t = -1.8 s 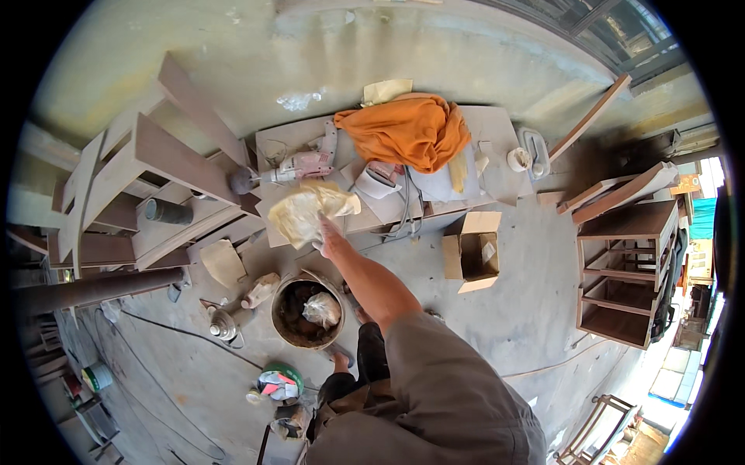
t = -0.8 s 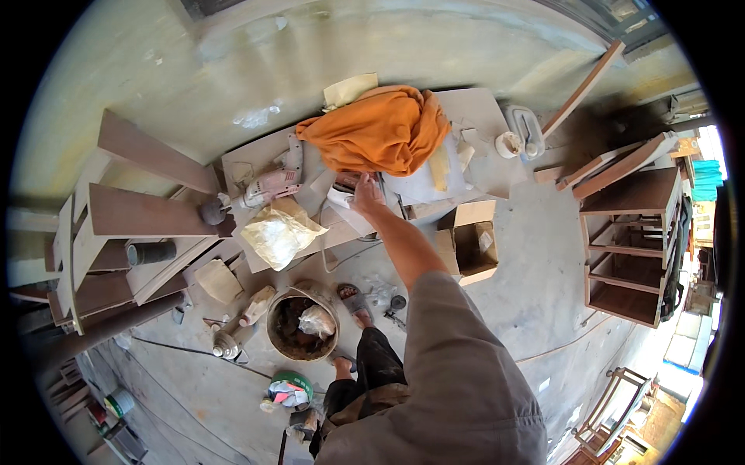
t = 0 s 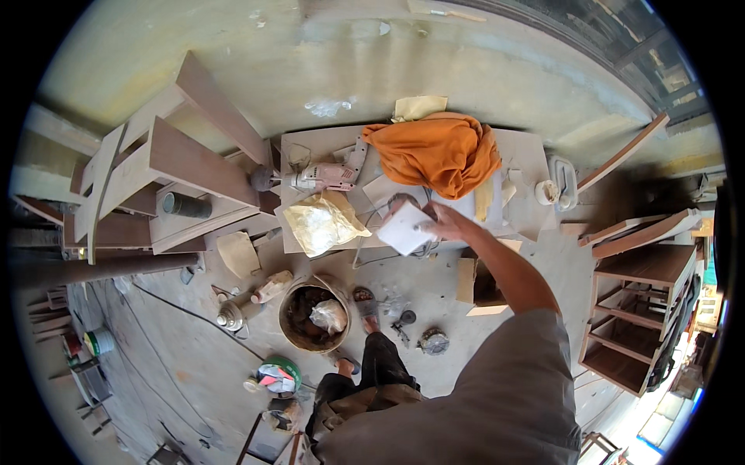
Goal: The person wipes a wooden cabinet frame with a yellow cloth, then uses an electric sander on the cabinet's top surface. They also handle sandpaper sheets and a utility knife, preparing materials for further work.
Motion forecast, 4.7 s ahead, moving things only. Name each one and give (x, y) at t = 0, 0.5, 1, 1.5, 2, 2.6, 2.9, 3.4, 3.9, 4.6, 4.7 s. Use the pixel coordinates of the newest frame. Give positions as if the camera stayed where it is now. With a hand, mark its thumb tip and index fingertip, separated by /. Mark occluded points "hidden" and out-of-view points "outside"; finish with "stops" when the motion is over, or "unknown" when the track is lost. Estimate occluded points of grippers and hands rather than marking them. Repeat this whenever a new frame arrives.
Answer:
red electric palm sander: (402, 216) (419, 313) (314, 449) outside (312, 452) outside outside outside outside outside outside
off-white square sandpaper sheet: (406, 230) (429, 341) (349, 452) (294, 444) (295, 439) hidden hidden hidden hidden hidden hidden
left hand: (299, 422)/(299, 425) (307, 379)/(298, 357) outside/(329, 445) outside/(297, 453) outside/(315, 456) outside outside outside outside outside outside
right hand: (420, 229)/(422, 215) (443, 354)/(440, 324) outside/(350, 436) (286, 441)/(303, 444) (319, 429)/(318, 427) outside outside/(337, 462) (325, 453)/(340, 446) (313, 418)/(330, 410) outside outside

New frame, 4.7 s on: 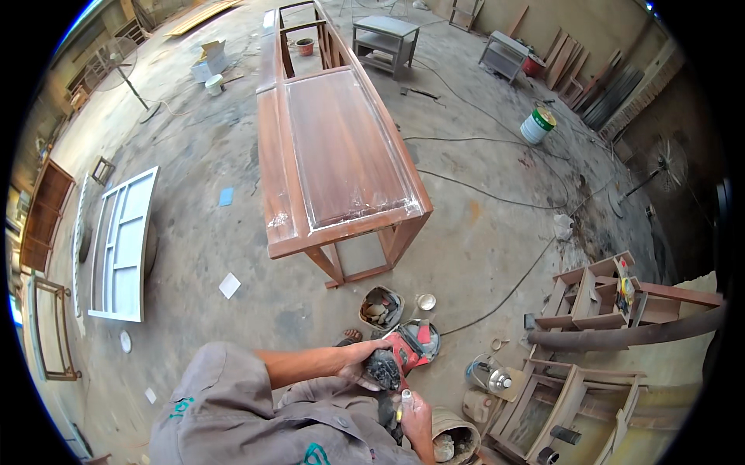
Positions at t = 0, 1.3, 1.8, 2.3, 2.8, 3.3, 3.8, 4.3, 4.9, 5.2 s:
red electric palm sander: (398, 353) (378, 406) (379, 403) (376, 403) (375, 401) (387, 396) (378, 417) (368, 412) (360, 389) (365, 378)
left hand: (393, 341)/(395, 362) (384, 178)/(379, 149) (373, 136)/(380, 116) (402, 138)/(403, 116) (407, 183)/(409, 159) (366, 289)/(381, 265) (379, 392)/(378, 405) (367, 406)/(367, 396) (358, 389)/(355, 373) (363, 386)/(365, 369)
right hand: (403, 393)/(396, 401) (379, 423)/(366, 431) (385, 421)/(369, 429) (377, 422)/(363, 428) (377, 419)/(362, 424) (383, 409)/(367, 411) (365, 436)/(358, 438) (362, 441)/(359, 444) (410, 401)/(420, 398) (422, 359)/(431, 354)

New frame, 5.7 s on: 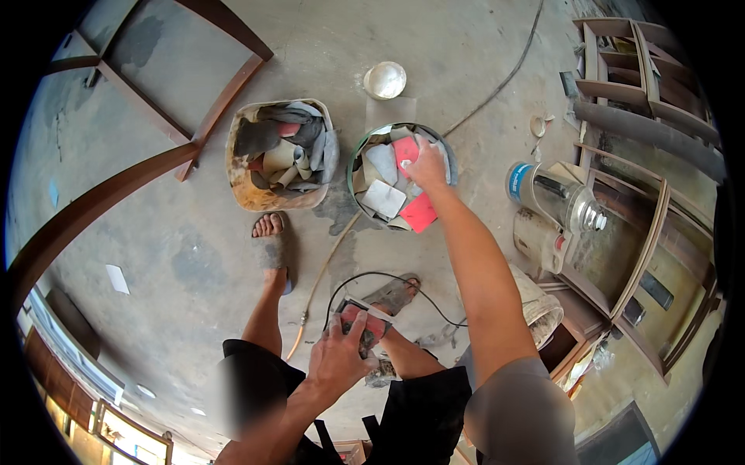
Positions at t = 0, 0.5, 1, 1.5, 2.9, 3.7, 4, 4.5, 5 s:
red electric palm sander: (361, 324) (356, 316) (355, 314) (353, 313) (348, 327) (348, 324) (348, 325) (332, 343) hidden
pinkish-red sandpaper piece: (406, 152) (429, 199) (403, 208) (378, 185) hidden hidden hidden hidden hidden
left hand: (367, 356)/(363, 313) (360, 347)/(356, 305) (361, 345)/(356, 301) (361, 345)/(355, 302) (358, 358)/(358, 316) (358, 357)/(356, 316) (361, 351)/(357, 311) (341, 370)/(304, 327) unknown
right hand: (407, 164)/(418, 141) (406, 213)/(406, 197) (413, 217)/(415, 204) (394, 181)/(391, 168) (342, 249)/(351, 233) (397, 204)/(403, 196) (423, 194)/(435, 181) (348, 395)/(358, 367) unknown

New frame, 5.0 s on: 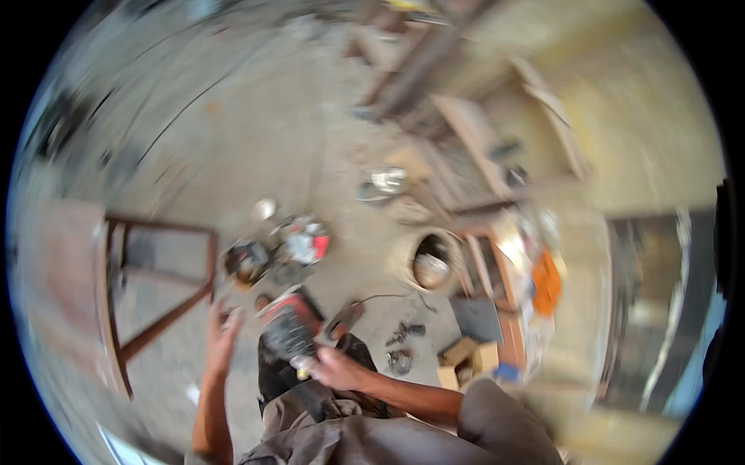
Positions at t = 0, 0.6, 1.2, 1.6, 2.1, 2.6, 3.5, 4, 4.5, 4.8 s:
red electric palm sander: (290, 327) (337, 386) (393, 398) (403, 411) (418, 431) (422, 439) (425, 433) (406, 429) (363, 437) (331, 427)
off-white square sandpaper sheet: hidden (342, 351) (405, 372) (412, 377) (424, 403) (430, 416) (435, 403) (413, 400) (357, 410) (324, 393)
left hand: (237, 316)/(228, 297) (317, 354)/(324, 348) (390, 384)/(381, 370) (397, 385)/(394, 376) (420, 415)/(419, 397) (416, 425)/(406, 401) (411, 400)/(401, 389) (399, 393)/(391, 383) (345, 407)/(347, 394) (301, 406)/(310, 391)
right hand: (298, 362)/(293, 360) (351, 429)/(353, 411) (416, 397)/(419, 379) (428, 401)/(431, 379) (433, 422)/(432, 406) (446, 438)/(438, 432) (465, 417)/(471, 410) (440, 412)/(443, 408) (382, 422)/(383, 418) (363, 408)/(364, 405)

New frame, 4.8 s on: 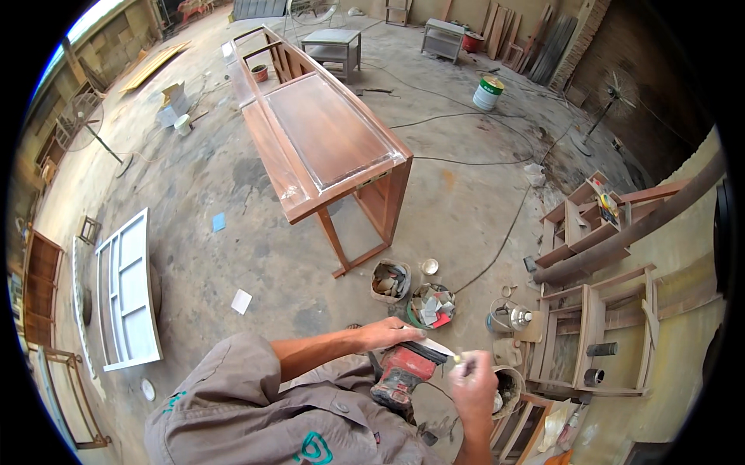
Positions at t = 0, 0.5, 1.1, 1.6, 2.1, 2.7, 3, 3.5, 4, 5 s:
red electric palm sander: (403, 374) (376, 343) (382, 325) (381, 354) (360, 354) (353, 351) (346, 352) (343, 349) (344, 345) (337, 357)
off-white square sandpaper sheet: (435, 346) (386, 305) (386, 285) (407, 332) (394, 318) (392, 311) (390, 309) (385, 305) (381, 301) (378, 312)
blue utility knife: hidden hidden hidden hidden (417, 363) (401, 364) hidden hidden hidden (384, 368)
left hand: (421, 336)/(420, 343) (365, 298)/(380, 308) (369, 290)/(387, 298) (389, 310)/(395, 334) (370, 322)/(379, 327) (364, 314)/(377, 317) (375, 325)/(373, 327) (369, 321)/(370, 324) (366, 317)/(366, 321) (359, 330)/(361, 332)
right hand: (456, 367)/(463, 363) (405, 371)/(407, 360) (408, 346)/(403, 343) (376, 371)/(383, 355) (412, 373)/(404, 366) (387, 364)/(392, 360) (388, 359)/(396, 363) (379, 354)/(390, 359) (371, 348)/(384, 354) (358, 354)/(371, 357)

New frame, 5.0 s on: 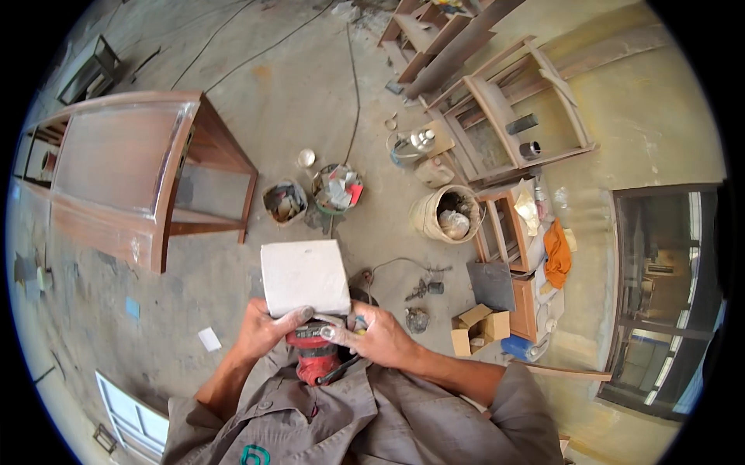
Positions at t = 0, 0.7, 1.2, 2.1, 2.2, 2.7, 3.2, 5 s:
red electric palm sander: (317, 351) (325, 358) (329, 357) (319, 338) (312, 339) (307, 329) (338, 318) (146, 182)
off-white square sandpaper sheet: (304, 278) (306, 285) (305, 284) (275, 286) (265, 291) (249, 289) (335, 252) (248, 268)
blue utility knife: (361, 322) (366, 324) (374, 332) (207, 233) (164, 225) (126, 201) (126, 201) hidden
left hand: (307, 312)/(310, 308) (311, 318)/(314, 309) (310, 322)/(312, 315) (285, 305)/(292, 297) (276, 309)/(283, 300) (271, 299)/(278, 293) (339, 262)/(342, 268) (267, 292)/(273, 287)
right hand: (329, 332)/(339, 316) (332, 337)/(337, 328) (346, 341)/(365, 337) (222, 229)/(227, 231) (176, 222)/(181, 225) (206, 276)/(211, 274) (348, 341)/(361, 315) (239, 221)/(243, 225)

